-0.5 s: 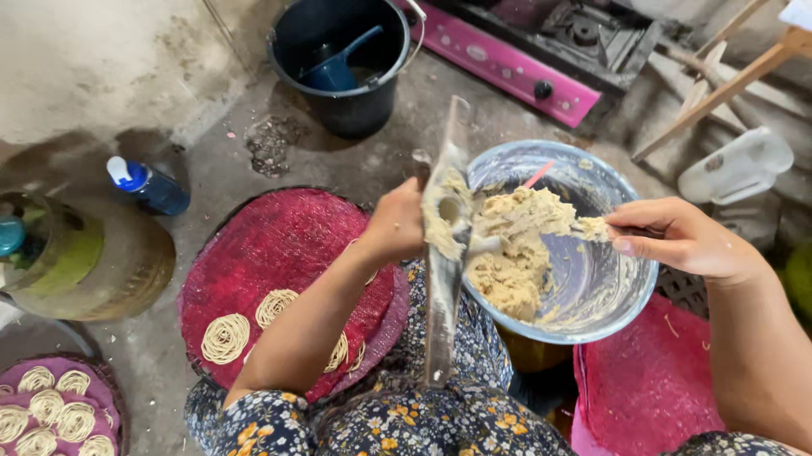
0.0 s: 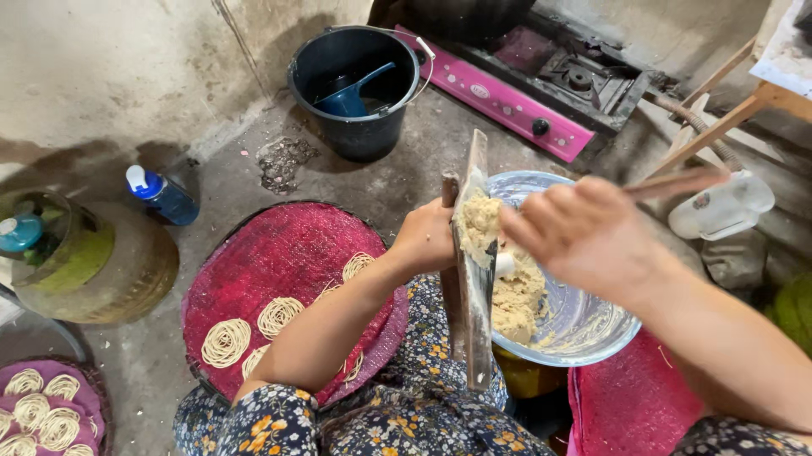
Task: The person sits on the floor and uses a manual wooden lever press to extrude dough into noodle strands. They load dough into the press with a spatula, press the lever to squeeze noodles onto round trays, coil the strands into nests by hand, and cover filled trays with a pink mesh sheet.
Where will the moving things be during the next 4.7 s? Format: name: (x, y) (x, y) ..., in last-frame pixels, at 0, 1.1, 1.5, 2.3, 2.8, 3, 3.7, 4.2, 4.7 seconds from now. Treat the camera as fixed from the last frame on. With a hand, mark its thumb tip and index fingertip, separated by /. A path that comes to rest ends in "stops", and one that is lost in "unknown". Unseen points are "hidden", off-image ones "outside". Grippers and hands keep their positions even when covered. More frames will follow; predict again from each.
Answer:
wooden lever noodle press: (473, 253) (437, 223) (447, 227) (447, 222) (484, 223) (460, 225) (469, 235) (431, 219) (387, 198)
long wooden spatula: (615, 199) (603, 187) (587, 198) (566, 182) (553, 234) (536, 258) (547, 225) (516, 229) (563, 275)
left hand: (478, 239)/(471, 221) (439, 206)/(434, 197) (446, 213)/(440, 203) (455, 208)/(453, 199) (478, 213)/(474, 197) (456, 208)/(451, 203) (472, 222)/(468, 208) (414, 214)/(429, 193) (358, 194)/(367, 171)
right hand: (533, 210)/(524, 213) (587, 189)/(600, 184) (566, 215)/(578, 199) (565, 196)/(573, 185) (535, 227)/(548, 219) (532, 257)/(538, 246) (548, 237)/(556, 231) (524, 242)/(527, 233) (569, 287)/(571, 279)

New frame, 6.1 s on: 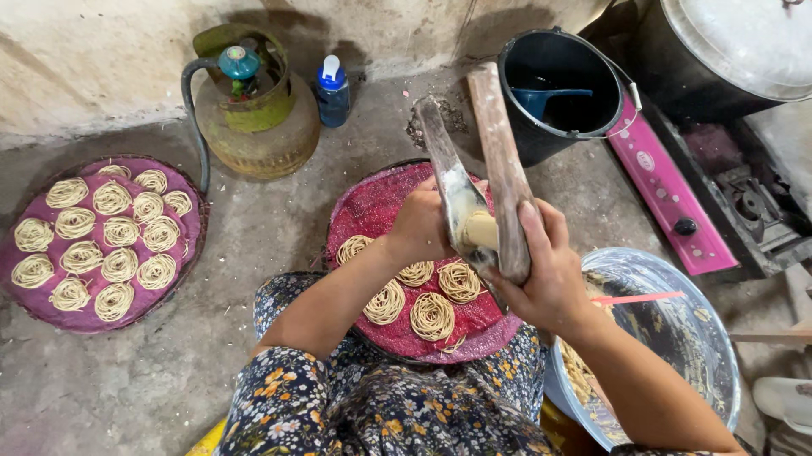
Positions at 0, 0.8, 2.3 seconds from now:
wooden lever noodle press: (485, 209) (508, 212) (501, 232)
left hand: (477, 239)/(486, 202) (439, 142)/(461, 57) (375, 104)/(405, 136)
right hand: (485, 272)/(527, 202) (594, 249)/(516, 247) (549, 305)/(534, 275)

